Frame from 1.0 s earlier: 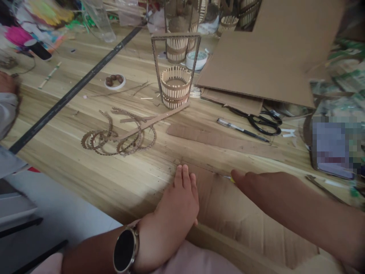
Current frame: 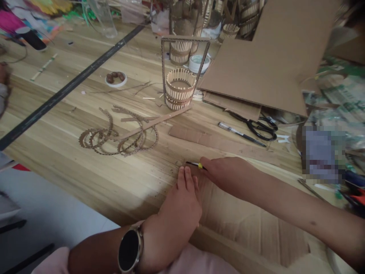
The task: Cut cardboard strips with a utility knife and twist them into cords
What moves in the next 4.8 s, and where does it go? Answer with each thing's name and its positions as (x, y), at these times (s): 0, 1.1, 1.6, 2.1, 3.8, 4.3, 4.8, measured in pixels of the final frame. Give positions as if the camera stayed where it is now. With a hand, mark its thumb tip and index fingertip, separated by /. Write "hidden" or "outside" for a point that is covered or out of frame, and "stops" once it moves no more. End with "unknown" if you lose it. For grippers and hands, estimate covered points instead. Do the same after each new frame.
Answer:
yellow and black utility knife: (202, 167) (217, 175) (235, 184) (252, 189) (219, 176) (270, 195) (282, 220)
cardboard piece with printed text: (244, 215) (245, 217) (243, 217) (243, 215) (243, 217) (241, 216) (233, 209)
left hand: (192, 218)/(195, 179) (190, 221)/(197, 178) (189, 221)/(194, 179) (190, 220)/(195, 178) (190, 219)/(195, 177) (186, 219)/(191, 178) (203, 202)/(205, 175)
right hand: (207, 170)/(210, 172) (237, 177)/(227, 180) (261, 189)/(245, 188) (268, 190)/(259, 192) (239, 177)/(228, 180) (277, 196)/(272, 198) (275, 216)/(261, 210)

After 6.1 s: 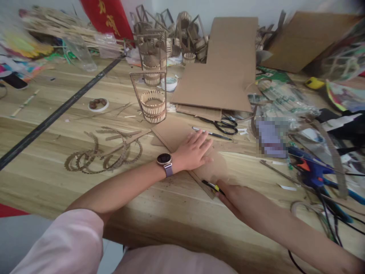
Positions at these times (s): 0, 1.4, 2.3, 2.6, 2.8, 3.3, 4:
yellow and black utility knife: (219, 190) (238, 214) (214, 188) (229, 205) (240, 217) (213, 186) (222, 196)
right hand: (220, 192)/(216, 193) (244, 218)/(239, 221) (216, 191)/(216, 194) unknown

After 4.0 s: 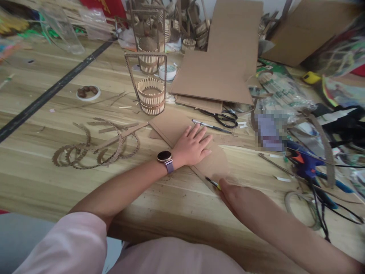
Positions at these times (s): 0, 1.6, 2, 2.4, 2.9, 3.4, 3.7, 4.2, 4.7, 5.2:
yellow and black utility knife: (220, 188) (280, 174) (280, 174) (280, 174) (280, 174) (280, 174) (280, 174) (280, 174) (280, 174) (288, 171)
cardboard piece with printed text: (190, 149) (204, 123) (199, 150) (199, 167) (198, 166) (199, 166) (198, 163) (197, 163) (201, 161) (202, 170)
left hand: (210, 151)/(210, 136) (189, 99)/(209, 105) (150, 107)/(157, 107) (173, 183)/(172, 183) (179, 182)/(180, 176) (182, 175)/(176, 175) (182, 172)/(178, 170) (200, 192)/(216, 175) (197, 184)/(210, 176) (198, 185)/(202, 186)
right hand: (228, 193)/(223, 194) (235, 161)/(234, 155) (232, 179)/(228, 178) (211, 190)/(206, 187) (205, 189)/(204, 184) (205, 182)/(204, 183) (204, 178)/(204, 175) (221, 169)/(217, 167) (246, 163)/(243, 160) (286, 176)/(281, 168)

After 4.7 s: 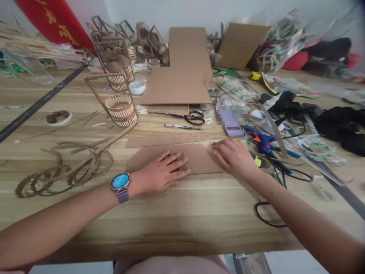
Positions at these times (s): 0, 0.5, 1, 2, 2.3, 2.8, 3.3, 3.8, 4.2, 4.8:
yellow and black utility knife: (251, 156) (247, 151) (243, 162) (233, 169) (235, 168) (239, 169) (233, 163) (229, 166) (229, 170) (230, 175)
cardboard piece with printed text: (178, 160) (175, 167) (165, 159) (164, 161) stops
left hand: (177, 183)/(188, 172) (173, 182)/(177, 181) (164, 172)/(168, 174) (181, 175)/(180, 159) (181, 175)/(180, 159) (181, 175)/(180, 158) (178, 166)/(184, 155) (182, 175)/(191, 168) stops
right hand: (215, 153)/(214, 151) (248, 156)/(245, 151) (241, 162)/(236, 159) (230, 167)/(232, 175) (234, 167)/(229, 170) (237, 165)/(236, 176) (231, 170)/(225, 155) (231, 171)/(221, 157) (232, 175)/(222, 161) (232, 180)/(224, 166)

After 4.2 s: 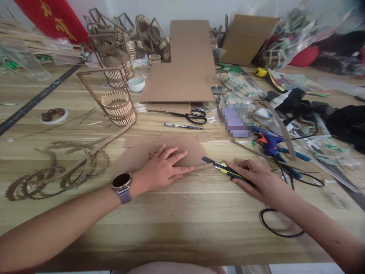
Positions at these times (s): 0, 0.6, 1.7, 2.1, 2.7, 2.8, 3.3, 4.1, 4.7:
yellow and black utility knife: (233, 174) (234, 179) (230, 175) (230, 178) (222, 183) (221, 183) (220, 180) (211, 183) (213, 180)
left hand: (182, 175)/(192, 169) (182, 175)/(192, 169) (186, 175)/(195, 166) (183, 174)/(193, 167) (184, 173)/(193, 166) (183, 172)/(193, 166) (175, 177)/(205, 163) (175, 178)/(205, 162) (181, 178)/(202, 162)
right hand: (236, 178)/(226, 163) (236, 184)/(227, 169) (232, 179)/(222, 164) (231, 183)/(223, 169) (224, 187)/(217, 172) (223, 188)/(216, 172) (219, 184)/(213, 170) (213, 190)/(209, 175) (214, 183)/(208, 170)

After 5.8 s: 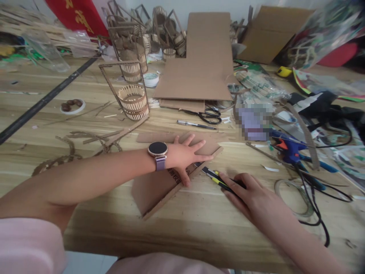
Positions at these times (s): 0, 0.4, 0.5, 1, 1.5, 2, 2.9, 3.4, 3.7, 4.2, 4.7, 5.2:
yellow and black utility knife: (224, 184) (220, 186) (217, 183) (219, 189) (210, 188) (212, 197) (199, 200) (197, 204) (195, 211) (190, 213) (199, 190) (196, 191)
cardboard piece with printed text: (174, 167) (173, 168) (173, 168) (173, 167) (173, 167) (174, 166) (175, 165) (176, 166) (176, 164) (176, 164) (180, 153) (180, 152)
right hand: (226, 188)/(219, 173) (223, 192)/(215, 176) (221, 190)/(214, 174) (222, 191)/(215, 176) (217, 197)/(209, 180) (217, 202)/(208, 183) (206, 210)/(198, 190) (200, 208)/(193, 190) (201, 215)/(192, 196) (199, 222)/(189, 202) (201, 198)/(195, 181) (203, 200)/(196, 183)

